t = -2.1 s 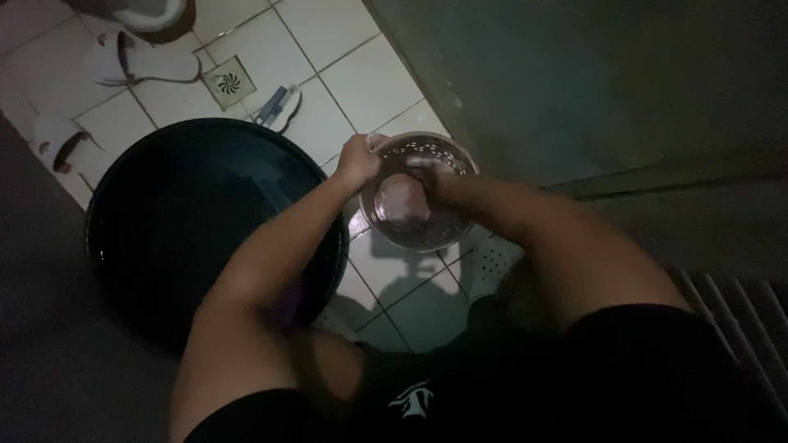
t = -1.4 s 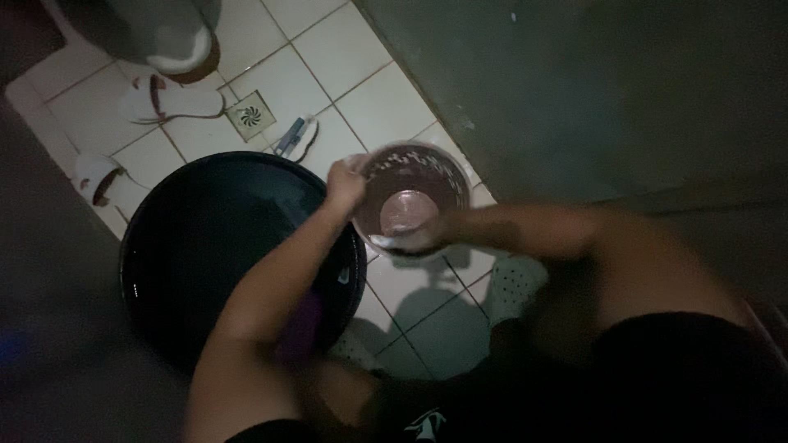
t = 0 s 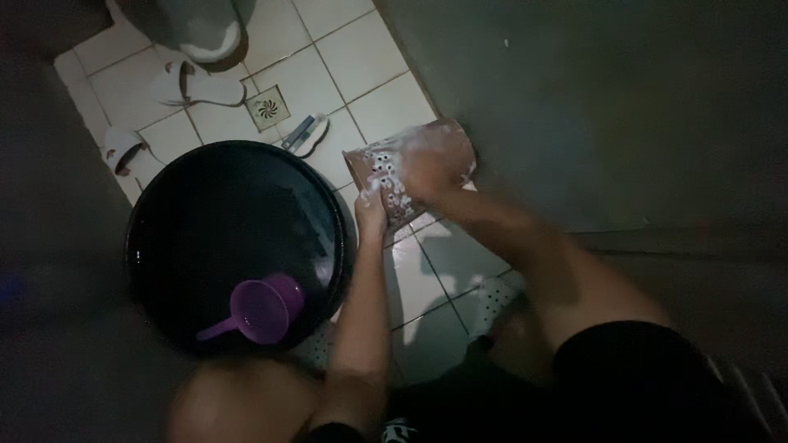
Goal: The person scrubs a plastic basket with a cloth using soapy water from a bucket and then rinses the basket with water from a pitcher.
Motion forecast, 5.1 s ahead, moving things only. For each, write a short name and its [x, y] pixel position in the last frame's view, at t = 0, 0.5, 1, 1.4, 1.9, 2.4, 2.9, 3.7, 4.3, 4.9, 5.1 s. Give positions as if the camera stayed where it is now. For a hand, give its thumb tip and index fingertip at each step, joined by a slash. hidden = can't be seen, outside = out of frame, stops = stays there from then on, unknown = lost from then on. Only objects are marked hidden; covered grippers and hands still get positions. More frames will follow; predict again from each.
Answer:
brown perforated plastic basket: [410, 171] [398, 190] [403, 200] [403, 199] [406, 204] [457, 264] stops
purple plastic water dipper: [264, 310] [264, 310] [264, 310] [264, 310] [267, 330] [271, 349] [288, 353] [265, 276] [360, 63] [377, 75] [379, 76]
left hand: [376, 184]/[379, 187] [350, 178]/[363, 174] [357, 189]/[357, 193] [352, 185]/[355, 192] [339, 164]/[330, 160] [247, 340]/[234, 330] [262, 360]/[248, 354] [262, 309]/[259, 311] [381, 140]/[386, 115] [397, 143]/[397, 125] [398, 140]/[399, 126]
right hand: [387, 165]/[391, 137] [393, 184]/[394, 171] [382, 192]/[381, 171] [373, 206]/[369, 190] [351, 208]/[345, 182] [306, 320]/[310, 305] [303, 343]/[311, 326] [329, 262]/[338, 259] [386, 147]/[373, 142] [401, 141]/[392, 125] [403, 141]/[393, 128]

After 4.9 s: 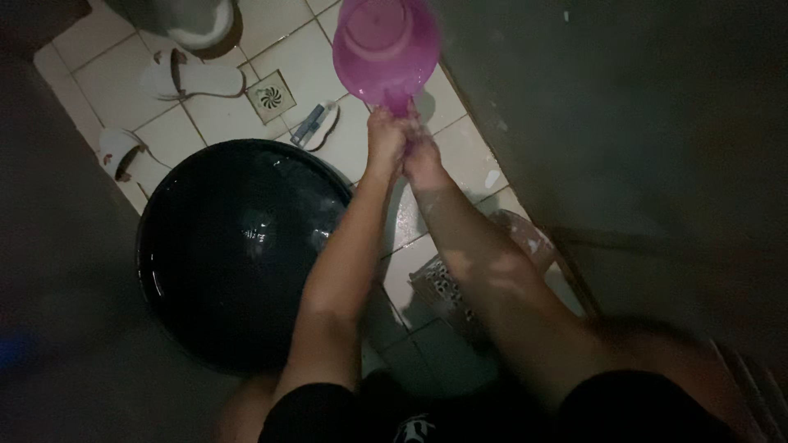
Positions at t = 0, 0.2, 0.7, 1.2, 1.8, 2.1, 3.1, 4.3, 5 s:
brown perforated plastic basket: [486, 273] [486, 273] [486, 273] [486, 273] [486, 273] [486, 273] [458, 249] [418, 182] [418, 177]
purple plastic water dipper: [385, 49] [387, 50] [370, 48] [364, 54] [343, 54] [337, 45] [285, 189] [254, 196] [254, 196]
white scrub brush with grey handle: [315, 127] [315, 127] [315, 127] [315, 127] [315, 127] [315, 127] [315, 127] [306, 129] [337, 83]
left hand: [411, 126]/[410, 105] [411, 122]/[412, 106] [415, 107]/[414, 99] [414, 100]/[414, 95] [390, 101]/[392, 93] [372, 84]/[376, 92] [340, 224]/[327, 215] [374, 160]/[377, 163] [372, 150]/[378, 161]
right hand: [415, 119]/[404, 101] [417, 118]/[405, 104] [423, 122]/[415, 104] [408, 89]/[411, 93] [396, 91]/[371, 85] [382, 83]/[359, 85] [456, 262]/[412, 210] [320, 128]/[308, 119] [350, 73]/[344, 38]

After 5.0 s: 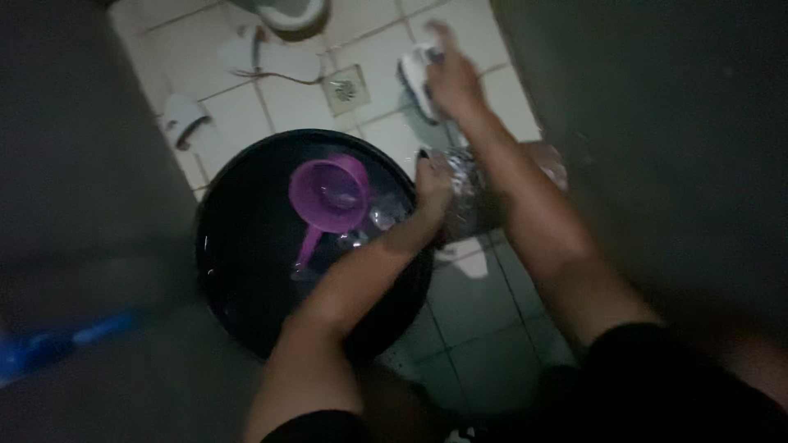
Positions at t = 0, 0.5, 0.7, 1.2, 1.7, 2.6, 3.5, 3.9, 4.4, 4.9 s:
brown perforated plastic basket: [490, 190] [497, 188] [484, 186] [481, 183] [491, 168] [501, 187] [502, 195] [512, 192] [491, 191] [494, 191]
white scrub brush with grey handle: [422, 81] [511, 197] [558, 184] [580, 184] [516, 176] [498, 204] [523, 192] [505, 196] [552, 177] [592, 169]
left hand: [440, 155]/[442, 166] [446, 164]/[446, 163] [442, 164]/[444, 163] [433, 160]/[442, 159] [444, 160]/[441, 161] [438, 160]/[448, 168] [442, 160]/[468, 171] [444, 162]/[469, 170] [432, 167]/[450, 165] [433, 167]/[449, 166]
right hand: [438, 72]/[437, 35] [482, 170]/[484, 151] [525, 158]/[530, 149] [536, 172]/[560, 157] [490, 176]/[506, 166] [462, 189]/[483, 160] [490, 174]/[513, 149] [479, 181]/[488, 160] [514, 161]/[540, 143] [546, 152]/[567, 134]

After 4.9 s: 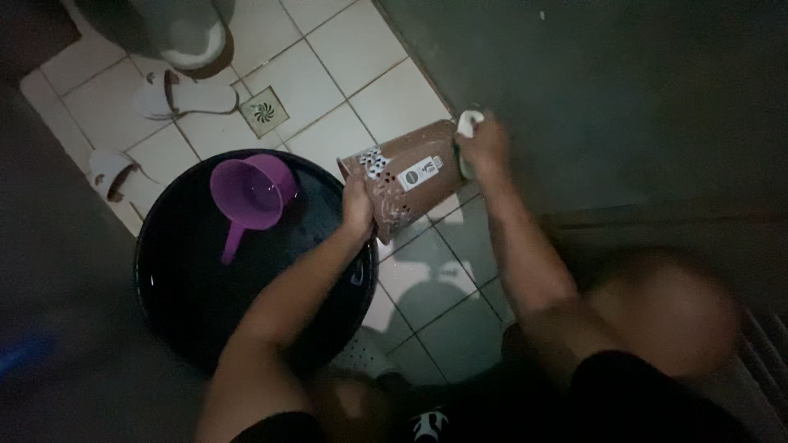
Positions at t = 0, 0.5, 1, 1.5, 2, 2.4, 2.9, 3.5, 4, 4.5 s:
brown perforated plastic basket: [406, 177] [409, 184] [424, 178] [422, 180] [420, 185] [420, 185] [414, 194] [416, 188] [418, 186] [429, 189]
white scrub brush with grey handle: [469, 138] [447, 144] [394, 172] [388, 175] [411, 167] [407, 173] [443, 147] [455, 144] [427, 156] [399, 177]
left hand: [355, 169]/[373, 166] [359, 173]/[375, 168] [369, 175]/[386, 180] [368, 175]/[385, 182] [369, 180]/[385, 181] [373, 176]/[390, 178] [376, 192]/[392, 183] [379, 176]/[390, 170] [382, 178]/[398, 176] [392, 184]/[412, 188]
right hand: [450, 136]/[466, 117] [432, 142]/[448, 130] [407, 154]/[418, 141] [375, 178]/[391, 148] [408, 159]/[419, 145] [429, 152]/[442, 139] [434, 151]/[449, 138] [438, 153]/[459, 132] [428, 157]/[443, 142] [398, 172]/[409, 151]

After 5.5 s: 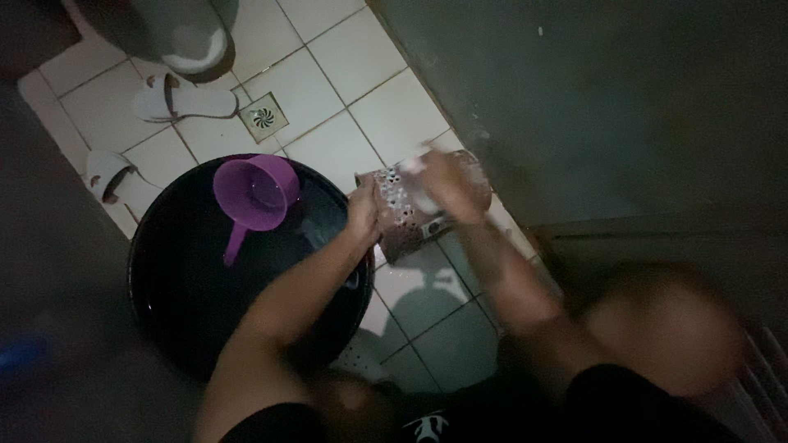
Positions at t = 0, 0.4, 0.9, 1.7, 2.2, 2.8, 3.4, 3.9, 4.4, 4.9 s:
brown perforated plastic basket: [424, 201] [428, 196] [422, 195] [424, 190] [420, 190] [410, 191] [414, 189] [413, 188] [419, 194] [425, 216]
white scrub brush with grey handle: [416, 177] [387, 183] [407, 189] [400, 184] [399, 186] [459, 152] [419, 169] [391, 194] [392, 191] [410, 185]
left hand: [369, 177]/[390, 179] [367, 172]/[384, 181] [366, 174]/[385, 172] [376, 172]/[399, 182] [373, 181]/[399, 180] [365, 180]/[394, 182] [368, 179]/[395, 181] [368, 179]/[396, 182] [399, 209]/[405, 205] [373, 180]/[384, 185]
right hand: [412, 172]/[425, 157] [385, 186]/[407, 159] [393, 187]/[406, 168] [408, 171]/[425, 154] [388, 186]/[403, 158] [436, 154]/[450, 146] [413, 174]/[421, 165] [387, 194]/[398, 172] [390, 190]/[405, 165] [393, 191]/[407, 175]

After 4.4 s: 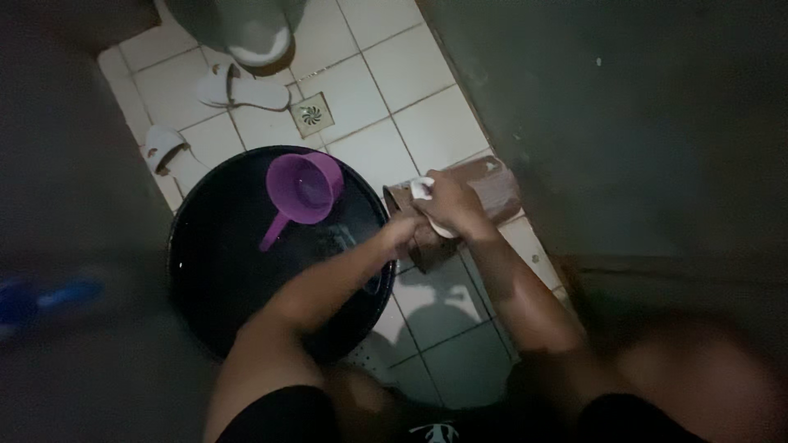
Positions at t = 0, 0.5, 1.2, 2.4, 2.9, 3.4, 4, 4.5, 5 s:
brown perforated plastic basket: [452, 207] [455, 230] [445, 206] [448, 204] [454, 206] [451, 207] [450, 205] [452, 204] [442, 204]
white scrub brush with grey handle: [428, 201] [447, 197] [445, 193] [452, 195] [439, 201] [429, 209] [443, 197] [461, 186] [440, 196]
left hand: [430, 219]/[436, 216] [408, 187]/[418, 193] [400, 184]/[410, 186] [410, 191]/[420, 193] [423, 196]/[427, 194] [411, 191]/[426, 195] [403, 188]/[424, 191] [421, 203]/[434, 201] [396, 187]/[408, 186]
right hand: [427, 198]/[445, 177] [429, 201]/[445, 187] [440, 185]/[454, 167] [446, 191]/[458, 176] [431, 203]/[446, 188] [436, 202]/[439, 190] [440, 189]/[450, 171] [450, 178]/[465, 161] [427, 193]/[432, 183]

